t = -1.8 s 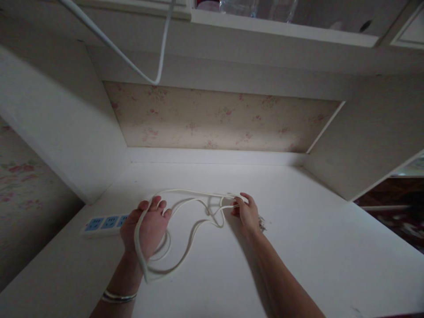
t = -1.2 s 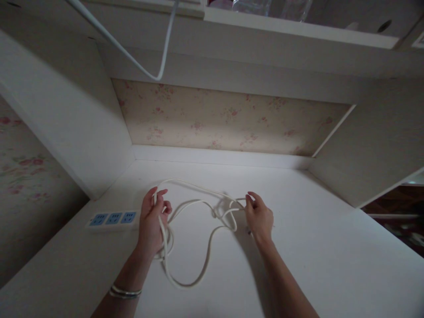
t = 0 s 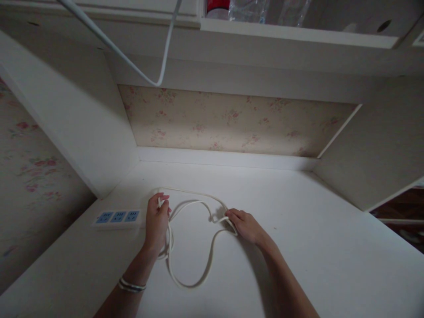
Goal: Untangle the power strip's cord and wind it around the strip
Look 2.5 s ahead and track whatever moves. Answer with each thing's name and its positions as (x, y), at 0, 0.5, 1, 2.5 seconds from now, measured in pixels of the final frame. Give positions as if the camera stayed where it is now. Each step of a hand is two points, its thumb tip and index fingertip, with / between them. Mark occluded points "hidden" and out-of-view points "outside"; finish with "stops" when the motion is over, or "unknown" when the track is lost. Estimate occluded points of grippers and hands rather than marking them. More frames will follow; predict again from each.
left hand: (169, 201)/(165, 194) (172, 201)/(168, 195) (169, 198)/(170, 190) (166, 259)/(172, 243)
right hand: (229, 212)/(224, 219) (238, 202)/(235, 199) (242, 202)/(239, 199) (297, 193)/(296, 190)

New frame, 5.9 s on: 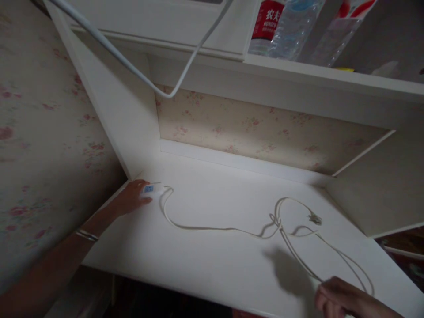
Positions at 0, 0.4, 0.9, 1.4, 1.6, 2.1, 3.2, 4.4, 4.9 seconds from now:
white power strip with blue sockets and cord: (150, 189) (149, 198) (152, 202) (191, 253) (195, 247) (193, 249) (189, 219) (195, 244) (199, 243)
left hand: (151, 199)/(150, 189) (149, 204)/(146, 196) (146, 208)/(158, 193) (184, 248)/(201, 241) (184, 253)/(203, 234) (185, 260)/(203, 238) (190, 229)/(197, 204) (199, 270)/(212, 235) (201, 268)/(208, 212)
right hand: (308, 279)/(305, 295) (201, 220)/(201, 210) (186, 232)/(180, 240) (201, 214)/(209, 216) (211, 199)/(214, 209) (208, 215)/(201, 216) (206, 237)/(207, 244) (207, 222)/(208, 219) (208, 228)/(198, 217)

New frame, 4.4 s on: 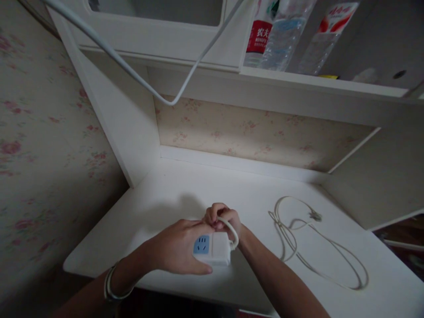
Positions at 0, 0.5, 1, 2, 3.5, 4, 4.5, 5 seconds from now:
white power strip with blue sockets and cord: (204, 246) (207, 245) (201, 226) (214, 243) (215, 248) (214, 227) (207, 211) (214, 245)
left hand: (209, 271)/(219, 237) (210, 270)/(214, 215) (205, 241)/(206, 216) (214, 246)/(217, 239) (210, 255)/(220, 241) (212, 235)/(216, 216) (204, 214)/(205, 208) (219, 260)/(214, 240)
right hand: (214, 223)/(215, 221) (215, 230)/(204, 220) (206, 237)/(204, 245) (218, 230)/(223, 230) (222, 225)/(236, 236) (223, 214)/(221, 236) (222, 232)/(230, 234) (220, 242)/(228, 224)

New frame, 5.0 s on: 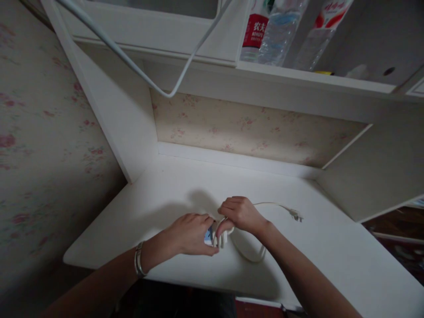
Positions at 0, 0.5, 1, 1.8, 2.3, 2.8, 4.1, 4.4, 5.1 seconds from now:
white power strip with blue sockets and cord: (211, 235) (184, 215) (162, 198) (203, 254) (200, 236) (217, 257) (206, 223) (199, 208) (205, 217)
left hand: (216, 249)/(211, 231) (190, 232)/(186, 220) (165, 206)/(163, 197) (203, 278)/(202, 255) (203, 256)/(198, 238) (219, 285)/(218, 256) (216, 245)/(208, 218) (205, 219)/(201, 212) (204, 227)/(206, 212)
right hand: (216, 232)/(224, 216) (231, 206)/(228, 194) (247, 218)/(246, 218) (251, 177)/(250, 176) (240, 209)/(228, 203) (222, 186)/(231, 201) (217, 208)/(219, 216) (217, 224)/(213, 222) (219, 232)/(229, 228)

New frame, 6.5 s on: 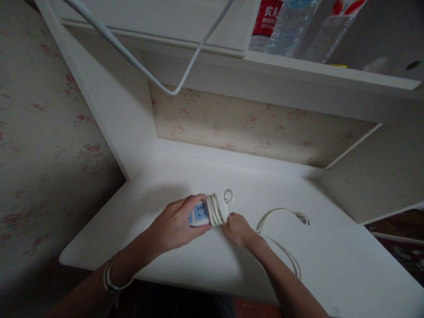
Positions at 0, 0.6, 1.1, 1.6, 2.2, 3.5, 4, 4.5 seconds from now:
white power strip with blue sockets and cord: (207, 211) (207, 203) (218, 227) (219, 210) (191, 183) (235, 266) (222, 227) (250, 287)
left hand: (207, 227)/(207, 198) (205, 212)/(208, 196) (211, 236)/(217, 221) (213, 223)/(215, 206) (194, 192)/(186, 184) (242, 305)/(231, 259) (229, 255)/(219, 224) outside/(244, 277)
right hand: (215, 216)/(222, 227) (216, 215)/(223, 220) (217, 206)/(226, 216) unknown

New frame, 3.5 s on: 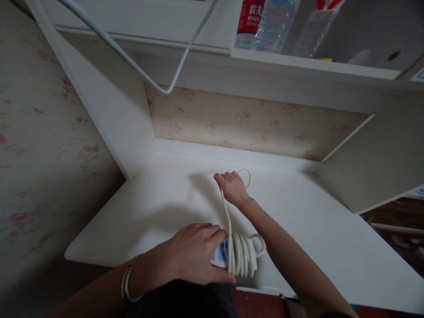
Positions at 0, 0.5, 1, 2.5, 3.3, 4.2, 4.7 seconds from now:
white power strip with blue sockets and cord: (231, 254) (216, 217) (245, 272) (223, 217) (214, 211) (220, 205) (209, 193)
left hand: (235, 286)/(226, 246) (223, 241)/(214, 214) (251, 311)/(238, 262) (228, 243)/(221, 196) (211, 221)/(210, 209) (215, 220)/(210, 198) (201, 204)/(205, 195)

